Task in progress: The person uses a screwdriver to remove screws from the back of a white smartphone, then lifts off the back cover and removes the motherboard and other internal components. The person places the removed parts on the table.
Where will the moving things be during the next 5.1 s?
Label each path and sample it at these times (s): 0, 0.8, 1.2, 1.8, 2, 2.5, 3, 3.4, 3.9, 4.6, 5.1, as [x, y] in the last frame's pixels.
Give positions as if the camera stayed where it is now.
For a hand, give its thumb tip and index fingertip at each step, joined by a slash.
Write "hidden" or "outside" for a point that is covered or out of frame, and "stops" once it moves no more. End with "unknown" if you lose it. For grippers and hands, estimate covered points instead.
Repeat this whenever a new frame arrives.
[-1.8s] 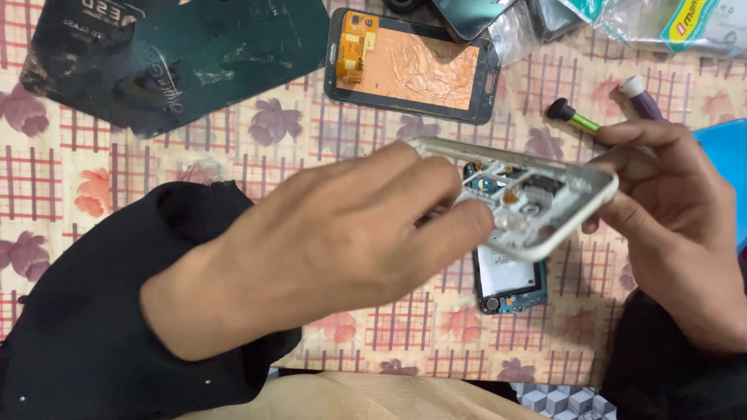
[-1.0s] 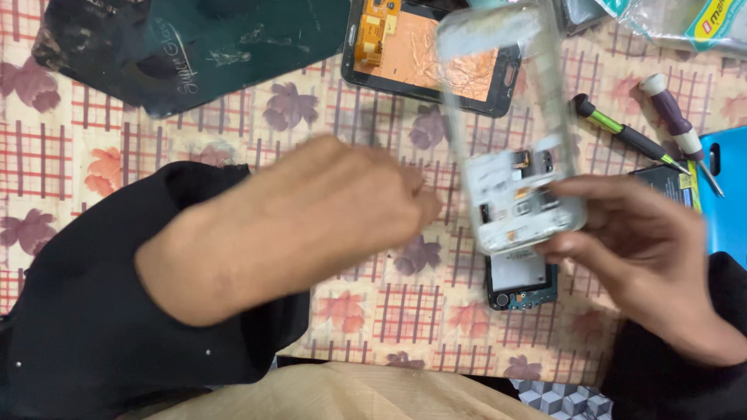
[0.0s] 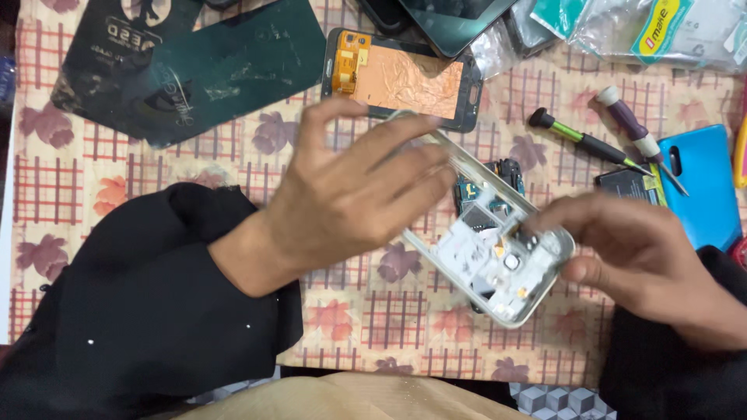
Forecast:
white phone midframe: [473, 219] outside outside outside outside [336, 23] [350, 31] [349, 62] [340, 70] stops
green and black screwdriver: [587, 141] [587, 141] [587, 141] [587, 141] [587, 141] [587, 141] [613, 114] [660, 93] [659, 104] [653, 154] [572, 163]
blue motherboard: [488, 190] [488, 190] [488, 190] [488, 190] [488, 190] [488, 190] [488, 190] [488, 190] [488, 190] [488, 190] [475, 208]
black phone chassis with white label: [493, 210] [493, 210] [493, 210] [493, 210] [493, 210] [493, 210] [493, 210] [493, 210] [493, 210] [484, 222] [469, 241]
left hand: [449, 179]/[451, 170] outside outside outside outside [321, 31]/[341, 20] [337, 90]/[309, 27] [351, 125]/[361, 112] [394, 173]/[441, 147] [458, 284]/[470, 167] [455, 254]/[468, 172]
right hand: [563, 259]/[536, 218] [457, 104]/outside [455, 101]/outside [458, 89]/outside [502, 93]/outside [601, 161]/[614, 128] [600, 133]/[621, 109] [605, 133]/[738, 47] [596, 149]/[728, 69] [586, 176]/[711, 121] [559, 183]/[579, 116]

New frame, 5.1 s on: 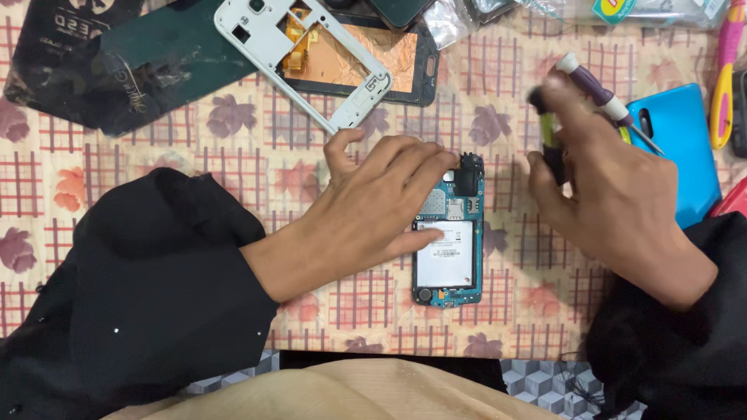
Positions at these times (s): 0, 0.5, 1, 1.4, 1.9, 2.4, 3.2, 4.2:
green and black screwdriver: [551, 142] [530, 144] stops
blue motherboard: [451, 196] [467, 184] [422, 85] [391, 80] [398, 92] stops
L-shaped blue circuit board: [466, 296] [466, 296] [466, 296] [466, 296] [427, 291] [429, 297] [483, 258] [488, 120]
left hand: [439, 243]/[446, 158] [447, 206]/[452, 166] [407, 105]/[394, 82] [409, 155]/[419, 127] [424, 256]/[431, 212] [415, 247]/[432, 210] [414, 250]/[433, 215] [429, 268]/[432, 212]
right hand: [542, 163]/[558, 92] [517, 206]/[516, 191] [487, 313]/[473, 291] [464, 313]/[460, 288] [446, 309]/[449, 290] [459, 322]/[453, 287] [475, 281]/[480, 262] [696, 133]/[691, 123]

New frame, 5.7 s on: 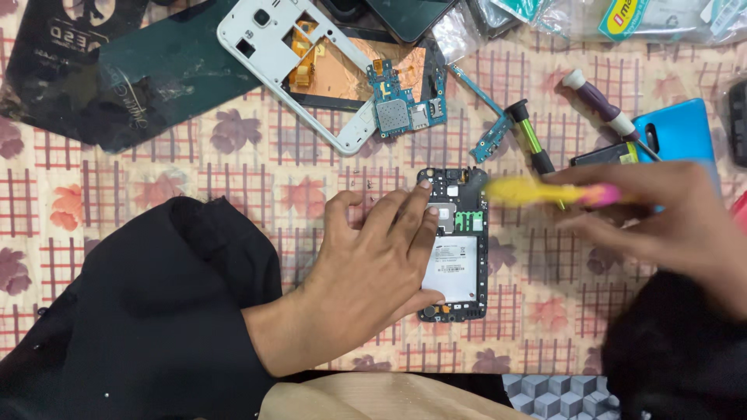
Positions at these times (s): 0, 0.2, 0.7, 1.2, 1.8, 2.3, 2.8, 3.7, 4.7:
blue motherboard: [405, 103] [405, 103] [405, 103] [405, 103] [405, 103] [441, 163] [435, 168] [453, 204] [488, 264]
yellow and pink toothbrush: [589, 195] [513, 234] [501, 238] [571, 252] [563, 252] [511, 193] [583, 157] [665, 84] [665, 84]
left hand: [436, 303]/[423, 218] [438, 306]/[425, 226] [429, 305]/[431, 213] [437, 306]/[429, 202] [425, 206]/[419, 129] [413, 187]/[427, 101] [417, 197]/[423, 122] [441, 234]/[439, 161] [468, 281]/[467, 274]
right hand: [566, 222]/[555, 182] [509, 257]/[497, 176] [503, 256]/[486, 173] [609, 257]/[581, 252] [600, 241]/[569, 225] [571, 211]/[522, 173] [631, 188]/[592, 163] [672, 103]/[690, 71] [505, 291]/[517, 273]

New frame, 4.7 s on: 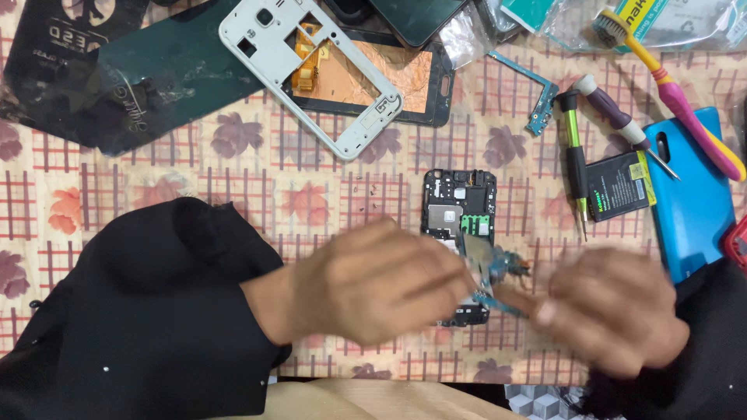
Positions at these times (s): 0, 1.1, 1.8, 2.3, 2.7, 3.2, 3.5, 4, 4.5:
blue motherboard: [490, 271] [477, 232] [489, 250] [497, 245] [485, 231] [503, 224] [507, 244] [475, 283] [463, 371]
left hand: [470, 288]/[469, 281] [426, 218]/[442, 191] [443, 236]/[451, 219] [444, 236]/[452, 218] [421, 230]/[431, 218] [451, 265]/[459, 203] [448, 248]/[469, 211] [448, 277]/[462, 263] [468, 325]/[488, 307]
right hand: [507, 296]/[519, 280] [524, 296]/[514, 265] [542, 267]/[547, 218] [552, 261]/[567, 221] [532, 268]/[541, 256] [535, 287]/[543, 269] [532, 318]/[535, 293] [503, 319]/[483, 312] [516, 350]/[500, 353]

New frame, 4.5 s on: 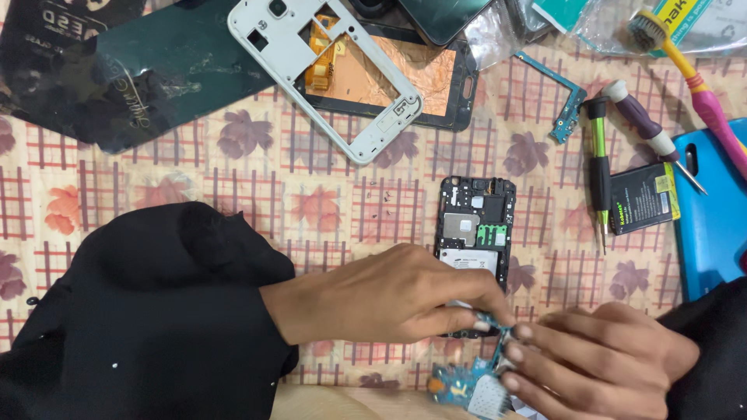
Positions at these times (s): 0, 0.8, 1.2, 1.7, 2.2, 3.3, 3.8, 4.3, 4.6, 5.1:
blue motherboard: [476, 376] [474, 223] [476, 221] [477, 217] [468, 196] stops
L-shaped blue circuit board: [570, 110] [570, 110] [570, 110] [570, 110] [570, 110] [492, 295] [505, 308] [483, 313] [474, 318] [467, 307]
left hand: [475, 327]/[496, 310] [439, 222]/[462, 186] [432, 232]/[452, 204] [427, 236]/[443, 210] [431, 253]/[469, 223] [429, 232]/[464, 208] [425, 231]/[463, 209] [424, 234]/[463, 209] stops
right hand: [523, 354]/[507, 356] [505, 259]/[481, 242] [502, 269]/[480, 247] [504, 274]/[497, 238] [589, 150]/[585, 138] [517, 307]/[495, 283] [520, 324]/[504, 295] [504, 329]/[487, 301] [514, 334]/[481, 303] [506, 334]/[482, 304]

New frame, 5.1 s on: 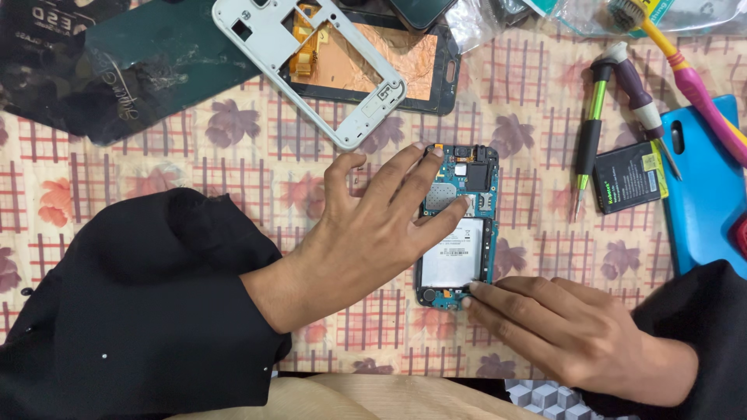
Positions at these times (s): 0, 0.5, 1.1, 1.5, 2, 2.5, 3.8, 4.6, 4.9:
left hand: [424, 229]/[457, 201] [423, 233]/[457, 200] [450, 304]/[444, 272] [442, 306]/[437, 287] [438, 303]/[434, 296] [433, 307]/[432, 297] [455, 295]/[462, 248] [455, 294]/[454, 240] [461, 266]/[467, 213]
right hand: [502, 324]/[478, 295] [507, 321]/[477, 295] [507, 322]/[478, 294] [506, 321]/[476, 296] [501, 318]/[479, 299] [505, 317]/[481, 299] [516, 258]/[506, 221] [554, 234]/[519, 213] [557, 229]/[532, 213]

